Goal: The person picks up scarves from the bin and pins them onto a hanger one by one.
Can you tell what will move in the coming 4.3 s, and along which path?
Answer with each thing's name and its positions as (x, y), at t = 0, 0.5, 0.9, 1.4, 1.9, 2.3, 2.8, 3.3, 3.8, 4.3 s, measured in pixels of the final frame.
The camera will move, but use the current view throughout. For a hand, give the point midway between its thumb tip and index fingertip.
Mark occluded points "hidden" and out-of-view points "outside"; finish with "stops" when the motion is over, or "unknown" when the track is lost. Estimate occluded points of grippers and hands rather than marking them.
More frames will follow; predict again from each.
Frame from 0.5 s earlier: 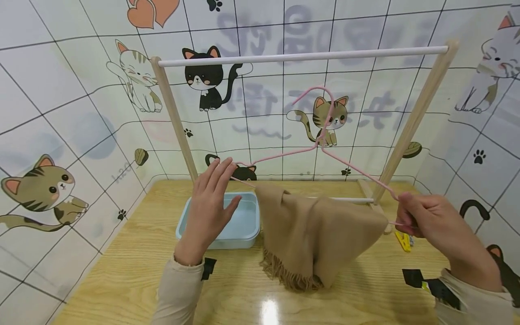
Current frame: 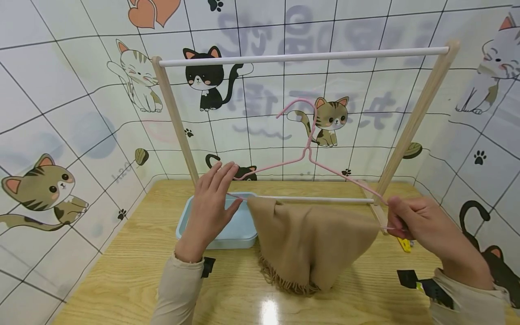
pink wire hanger: (307, 155) (307, 155) (312, 151) (301, 155) (288, 162) (286, 161) (288, 156) (290, 156) (297, 152) (298, 151)
tan fringed scarf: (308, 242) (310, 242) (311, 238) (303, 239) (301, 239) (299, 239) (298, 238) (301, 240) (300, 238) (308, 242)
left hand: (242, 185) (260, 197) (257, 198) (318, 225) (324, 208) (320, 198) (347, 219) (342, 215) (305, 212) (308, 216)
right hand: (399, 216) (400, 217) (402, 216) (392, 214) (381, 220) (379, 219) (380, 216) (381, 216) (388, 215) (390, 214)

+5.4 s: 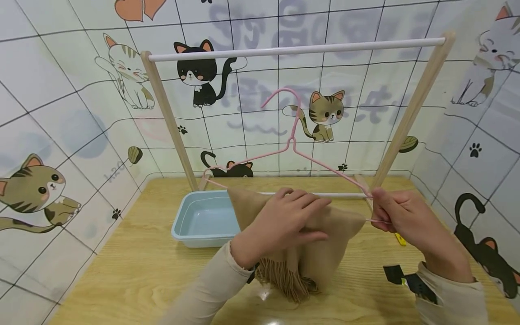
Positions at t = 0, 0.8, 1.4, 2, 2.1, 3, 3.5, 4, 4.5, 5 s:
pink wire hanger: (292, 147) (294, 149) (296, 152) (296, 152) (297, 153) (285, 145) (291, 140) (288, 142) (282, 138) (282, 138)
tan fringed scarf: (297, 238) (299, 240) (298, 241) (298, 242) (297, 243) (287, 243) (291, 238) (288, 235) (286, 233) (284, 233)
left hand: (330, 219) (306, 199) (235, 184) (236, 180) (235, 180) (212, 177) (222, 179) (220, 179) (215, 178) (214, 178)
right hand: (384, 209) (388, 209) (392, 210) (389, 209) (384, 208) (379, 198) (385, 185) (383, 181) (395, 177) (408, 176)

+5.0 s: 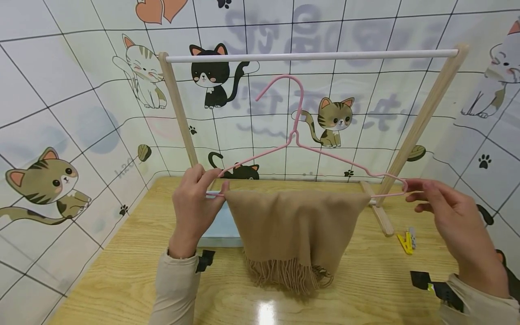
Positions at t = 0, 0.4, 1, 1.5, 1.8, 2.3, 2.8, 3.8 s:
right hand: (418, 183) (419, 184) (417, 188) (414, 192) (414, 194) (413, 202) (413, 208) (410, 219)

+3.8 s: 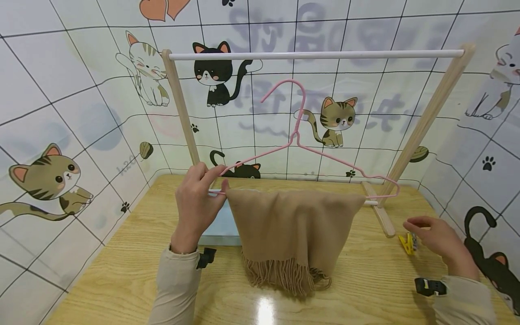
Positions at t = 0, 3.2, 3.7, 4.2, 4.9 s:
grey clothespin: (414, 240) hidden hidden hidden (434, 231)

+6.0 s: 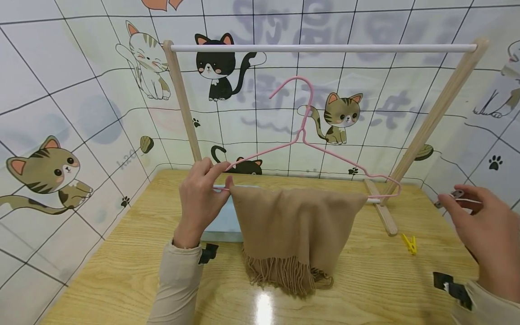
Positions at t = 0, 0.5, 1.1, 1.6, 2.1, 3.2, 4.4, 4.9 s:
grey clothespin: (449, 198) (445, 187) (422, 184) (399, 188) (372, 190) (317, 191) (267, 186) (247, 186)
right hand: (458, 193) (456, 182) (430, 179) (408, 187) (380, 188) (326, 192) (274, 184) (254, 184)

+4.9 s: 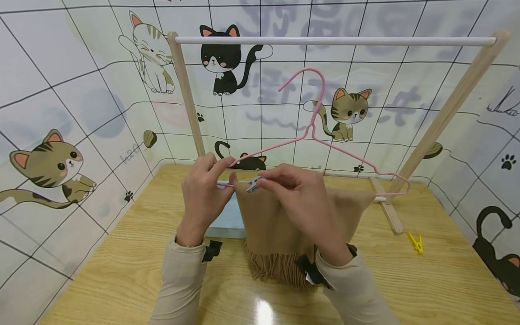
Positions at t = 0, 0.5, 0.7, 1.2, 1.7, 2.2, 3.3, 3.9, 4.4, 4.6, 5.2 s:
grey clothespin: (254, 184) (248, 185) (246, 186) (245, 186) (247, 183) (246, 181) stops
right hand: (261, 181) (253, 180) (251, 181) (245, 180) (246, 176) (250, 177) (295, 184) (353, 180) (403, 173) (418, 174) (430, 182)

